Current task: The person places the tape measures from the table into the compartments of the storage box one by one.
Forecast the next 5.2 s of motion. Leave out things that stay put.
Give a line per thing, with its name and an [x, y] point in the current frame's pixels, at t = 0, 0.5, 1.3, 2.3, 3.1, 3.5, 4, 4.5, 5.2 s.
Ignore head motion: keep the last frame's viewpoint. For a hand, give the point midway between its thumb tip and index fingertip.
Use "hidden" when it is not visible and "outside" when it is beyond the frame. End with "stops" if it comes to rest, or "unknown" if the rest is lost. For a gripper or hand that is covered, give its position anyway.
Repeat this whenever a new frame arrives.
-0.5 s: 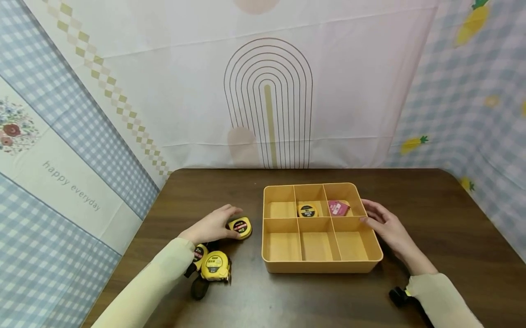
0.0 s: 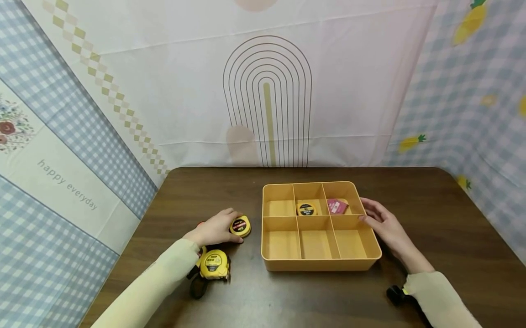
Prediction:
small yellow tape measure with black label: [240, 226] [239, 226] [236, 220] [240, 198] [250, 189] [252, 188] [256, 187] [259, 188] [269, 185]
left hand: [246, 227] [245, 228] [241, 222] [245, 200] [255, 192] [257, 191] [260, 191] [264, 191] [274, 188]

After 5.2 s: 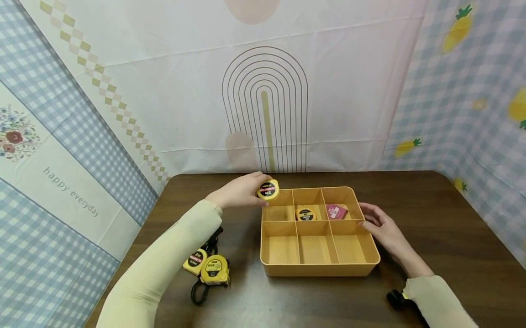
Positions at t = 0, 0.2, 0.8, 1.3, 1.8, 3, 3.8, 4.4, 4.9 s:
small yellow tape measure with black label: [268, 190] [270, 190] [276, 191] [278, 195] [279, 199] [279, 203] [279, 215] stops
left hand: [273, 192] [275, 192] [280, 193] [281, 197] [283, 201] [283, 205] [284, 200] [282, 197] [275, 198]

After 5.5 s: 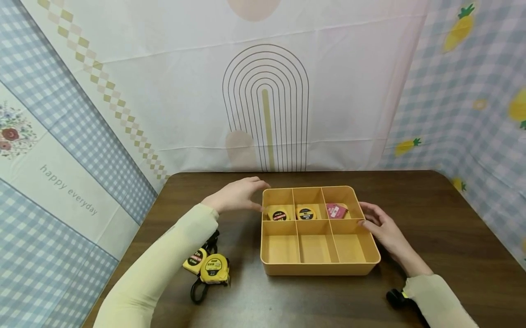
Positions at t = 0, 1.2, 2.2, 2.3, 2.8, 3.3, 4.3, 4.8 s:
left hand: [270, 199] [256, 208] [246, 223] [246, 224] [240, 225] [232, 224] [215, 221] [206, 222]

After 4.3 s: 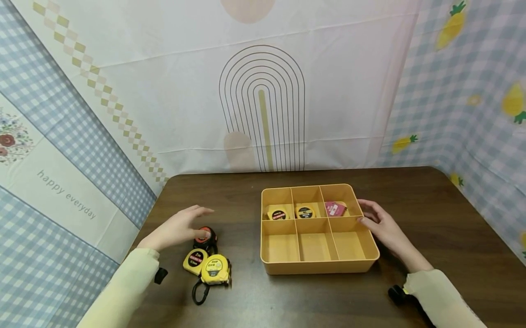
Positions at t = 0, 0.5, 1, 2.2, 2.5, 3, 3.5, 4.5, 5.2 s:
small yellow tape measure with black label: [196, 260] [196, 260] [196, 260] [196, 260] [197, 258] [197, 258] [195, 257] [189, 230] [190, 228]
left hand: [215, 222] [205, 223] [201, 228] [196, 256] [197, 257] [199, 259] [197, 256] [195, 227] [196, 227]

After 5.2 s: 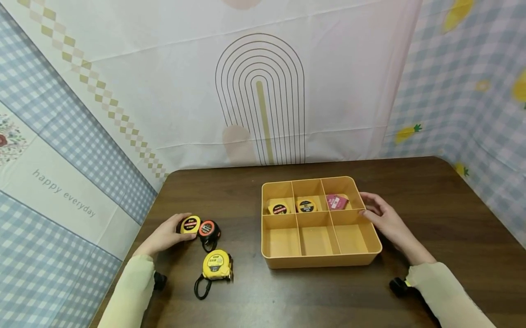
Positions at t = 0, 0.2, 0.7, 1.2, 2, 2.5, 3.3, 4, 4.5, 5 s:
small yellow tape measure with black label: [190, 225] [190, 224] [190, 225] [190, 225] [190, 225] [190, 224] [190, 218] [186, 210] [181, 204] [178, 197]
left hand: [197, 224] [198, 223] [198, 224] [197, 223] [198, 225] [198, 223] [195, 217] [191, 210] [187, 204] [184, 198]

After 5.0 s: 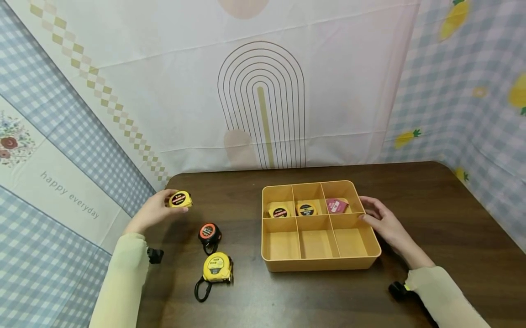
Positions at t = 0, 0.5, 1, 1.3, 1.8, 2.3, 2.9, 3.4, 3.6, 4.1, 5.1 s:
small yellow tape measure with black label: [180, 200] [176, 195] [174, 195] [175, 197] [175, 199] [181, 196] [194, 192] [204, 190] [207, 188] [216, 187] [239, 187]
left hand: [186, 200] [182, 195] [180, 195] [181, 198] [181, 199] [187, 196] [199, 191] [209, 191] [212, 190] [221, 188] [245, 190]

